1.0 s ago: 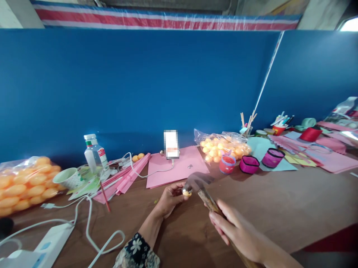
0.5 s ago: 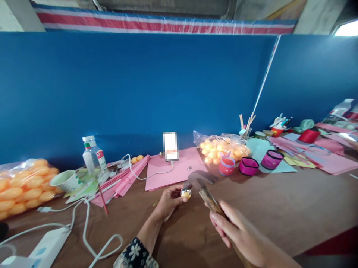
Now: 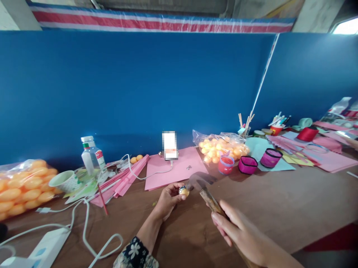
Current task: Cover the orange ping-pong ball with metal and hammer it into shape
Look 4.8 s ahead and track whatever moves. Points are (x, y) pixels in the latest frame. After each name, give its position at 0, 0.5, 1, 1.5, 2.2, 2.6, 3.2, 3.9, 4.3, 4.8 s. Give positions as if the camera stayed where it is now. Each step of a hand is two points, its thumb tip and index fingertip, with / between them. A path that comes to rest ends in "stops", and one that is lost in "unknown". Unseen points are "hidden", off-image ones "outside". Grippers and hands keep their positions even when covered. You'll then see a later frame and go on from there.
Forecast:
orange ping-pong ball with metal cap: (184, 192) (185, 193) (184, 191) (184, 192) (183, 188) (183, 189) (182, 187) (180, 185) stops
left hand: (186, 197)/(183, 186) (188, 200)/(185, 189) (186, 196)/(184, 187) (186, 196)/(183, 186) (181, 191)/(184, 187) (182, 192)/(183, 181) (180, 188)/(180, 185) (177, 185)/(179, 186) (176, 184)/(179, 184) (175, 184)/(178, 181)
right hand: (216, 212)/(218, 222) (214, 216)/(214, 223) (216, 212)/(219, 222) (215, 209)/(215, 219) (218, 204)/(210, 202) (216, 205)/(213, 212) (210, 210)/(211, 218) (209, 216)/(209, 222) (208, 221)/(206, 216) (213, 213)/(211, 219)

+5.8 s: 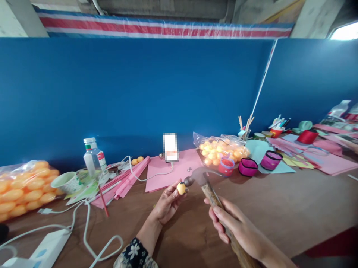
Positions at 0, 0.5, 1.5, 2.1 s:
claw hammer with wooden handle: (219, 208) (218, 208) (244, 207) (260, 206)
left hand: (178, 191)/(179, 178) (176, 190)/(178, 186) (175, 187)/(176, 180) (175, 187)/(175, 181)
right hand: (216, 205)/(208, 200) (215, 207)/(208, 201) (246, 211)/(241, 206) (266, 212)/(258, 201)

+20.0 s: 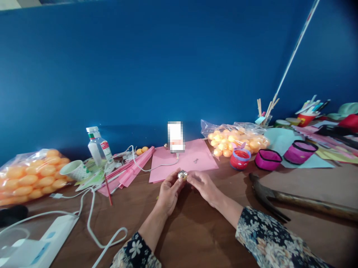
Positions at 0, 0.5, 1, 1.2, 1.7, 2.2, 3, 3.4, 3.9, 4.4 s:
right hand: (188, 177)/(187, 181) (188, 178)/(186, 180) (187, 177)/(187, 179) (187, 176)/(188, 178) (188, 181)/(186, 173) (187, 182)/(185, 174) (188, 180)/(186, 170) (190, 179)/(186, 170) (188, 180)/(185, 172) (186, 182)/(184, 173)

